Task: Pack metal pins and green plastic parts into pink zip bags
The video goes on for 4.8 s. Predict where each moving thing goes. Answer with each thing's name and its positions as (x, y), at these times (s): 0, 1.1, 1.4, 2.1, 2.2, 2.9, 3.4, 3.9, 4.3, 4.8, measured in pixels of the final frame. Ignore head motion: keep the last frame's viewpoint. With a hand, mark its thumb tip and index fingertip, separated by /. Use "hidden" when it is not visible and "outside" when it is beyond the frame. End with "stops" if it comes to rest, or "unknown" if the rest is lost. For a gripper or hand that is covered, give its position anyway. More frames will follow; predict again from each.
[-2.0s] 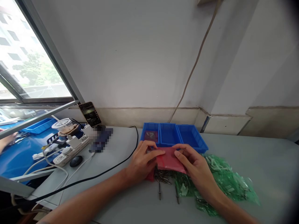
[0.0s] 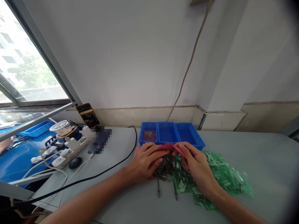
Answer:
pink zip bag with small parts: (168, 147) (164, 149) (165, 153) (166, 145) (166, 144) (162, 152) (161, 153) (164, 148) (169, 150) (164, 149)
left hand: (160, 159)/(167, 153) (156, 149)/(161, 149) (157, 150)/(157, 155) (155, 154)/(163, 144) (154, 153)/(163, 144) (155, 146)/(153, 155) (152, 144)/(152, 157) (154, 148)/(163, 154) (157, 157)/(166, 147) (159, 152)/(158, 156)
right hand: (177, 143)/(176, 150) (171, 150)/(170, 151) (172, 149)/(172, 149) (176, 146)/(172, 147) (176, 146)/(173, 147) (174, 148)/(166, 152) (173, 150)/(168, 147) (173, 150)/(171, 149) (174, 146)/(175, 145) (174, 149)/(171, 151)

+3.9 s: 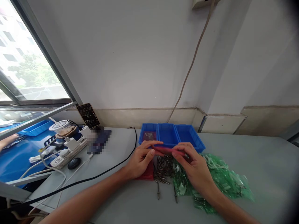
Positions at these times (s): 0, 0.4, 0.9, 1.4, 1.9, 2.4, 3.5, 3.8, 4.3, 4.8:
pink zip bag with small parts: (165, 150) (169, 152) (164, 151) (169, 156) (168, 143) (166, 144) (166, 149) (167, 149) (150, 134) (150, 134)
left hand: (155, 150)/(163, 157) (157, 159)/(167, 149) (159, 154)/(159, 158) (158, 158)/(163, 157) (156, 158)/(165, 152) (155, 154)/(163, 151) (155, 150)/(158, 150) (156, 152)/(156, 145) (145, 137)/(147, 135) (145, 137)/(148, 136)
right hand: (174, 152)/(172, 151) (174, 149)/(176, 147) (175, 151)/(171, 153) (175, 148)/(175, 153) (181, 144)/(175, 153) (176, 150)/(171, 146) (176, 149)/(171, 153) (172, 151)/(173, 157) (174, 149)/(172, 149) (174, 151)/(171, 153)

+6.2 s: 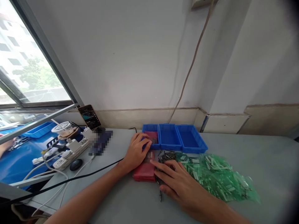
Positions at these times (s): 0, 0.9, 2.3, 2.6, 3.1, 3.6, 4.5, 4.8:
pink zip bag with small parts: (145, 166) (164, 151) (167, 163) (164, 164) (170, 163) (170, 153) stops
left hand: (150, 143)/(151, 144) (154, 154)/(162, 149) (161, 153)/(152, 165) (160, 152)/(153, 164) (161, 154)/(160, 170) (161, 158)/(156, 154) (165, 164)/(168, 158) (164, 164)/(168, 156)
right hand: (160, 188)/(151, 174) (183, 156)/(172, 147) (180, 156)/(171, 153) (177, 160)/(168, 155) (178, 158)/(174, 157) (177, 154)/(175, 156) (174, 156)/(171, 158) (175, 156)/(172, 159)

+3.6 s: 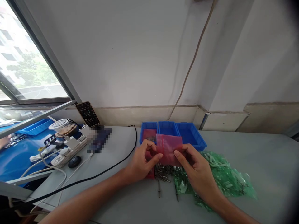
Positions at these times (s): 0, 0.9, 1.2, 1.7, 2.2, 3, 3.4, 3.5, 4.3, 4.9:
pink zip bag with small parts: (169, 150) (170, 153) (170, 152) (171, 152) (171, 152) (169, 155) (168, 156) (168, 156) (166, 152) (170, 153)
left hand: (161, 155)/(155, 151) (164, 161)/(167, 155) (163, 161)/(168, 153) (160, 162)/(168, 151) (158, 160)/(167, 151) (159, 158)/(166, 152) (159, 157)/(164, 149) (158, 156)/(164, 150) (158, 152)/(155, 158) (160, 156)/(160, 162)
right hand: (176, 151)/(175, 153) (173, 153)/(170, 154) (174, 153)/(171, 156) (174, 152)/(172, 153) (175, 152)/(173, 154) (176, 151)/(178, 140) (175, 152)/(172, 148) (176, 151)/(171, 150) (172, 154)/(174, 161) (174, 147)/(177, 158)

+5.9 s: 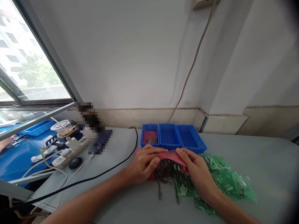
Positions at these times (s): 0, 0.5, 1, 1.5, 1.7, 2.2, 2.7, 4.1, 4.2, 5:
pink zip bag with small parts: (171, 157) (168, 149) (171, 150) (168, 155) (166, 154) (166, 157) (168, 156) (169, 148) (169, 148) (166, 156)
left hand: (160, 159)/(167, 161) (163, 160)/(169, 152) (160, 162)/(173, 155) (160, 158)/(166, 151) (160, 154)/(161, 154) (160, 154)/(153, 160) (163, 152)/(155, 159) (155, 159)/(166, 154) (153, 158)/(166, 153) (159, 158)/(161, 154)
right hand: (176, 148)/(178, 161) (176, 147)/(176, 144) (177, 147)/(177, 152) (176, 149)/(175, 146) (177, 150)/(172, 154) (175, 151)/(175, 155) (178, 150)/(178, 148) (176, 150)/(174, 153) (176, 150)/(174, 153) (177, 152)/(171, 156)

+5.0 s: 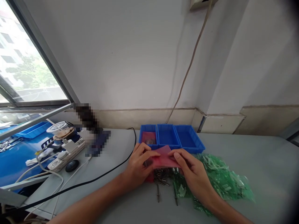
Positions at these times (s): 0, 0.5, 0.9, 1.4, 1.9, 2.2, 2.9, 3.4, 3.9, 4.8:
pink zip bag with small parts: (164, 157) (163, 160) (166, 160) (168, 148) (163, 153) (160, 158) (156, 142) (158, 145) (168, 157) (147, 136)
left hand: (158, 159)/(160, 155) (157, 159)/(154, 163) (159, 167)/(160, 162) (150, 158)/(163, 150) (152, 154)/(159, 151) (152, 153)/(151, 143) (149, 144)/(148, 147) (151, 148)/(150, 152) (158, 170)/(162, 166) (145, 139)/(148, 135)
right hand: (175, 153)/(169, 157) (171, 157)/(172, 164) (174, 152)/(174, 151) (178, 150)/(175, 155) (174, 155)/(172, 157) (170, 158)/(170, 162) (175, 151)/(169, 152) (171, 157)/(167, 156) (175, 153)/(170, 154) (176, 150)/(169, 151)

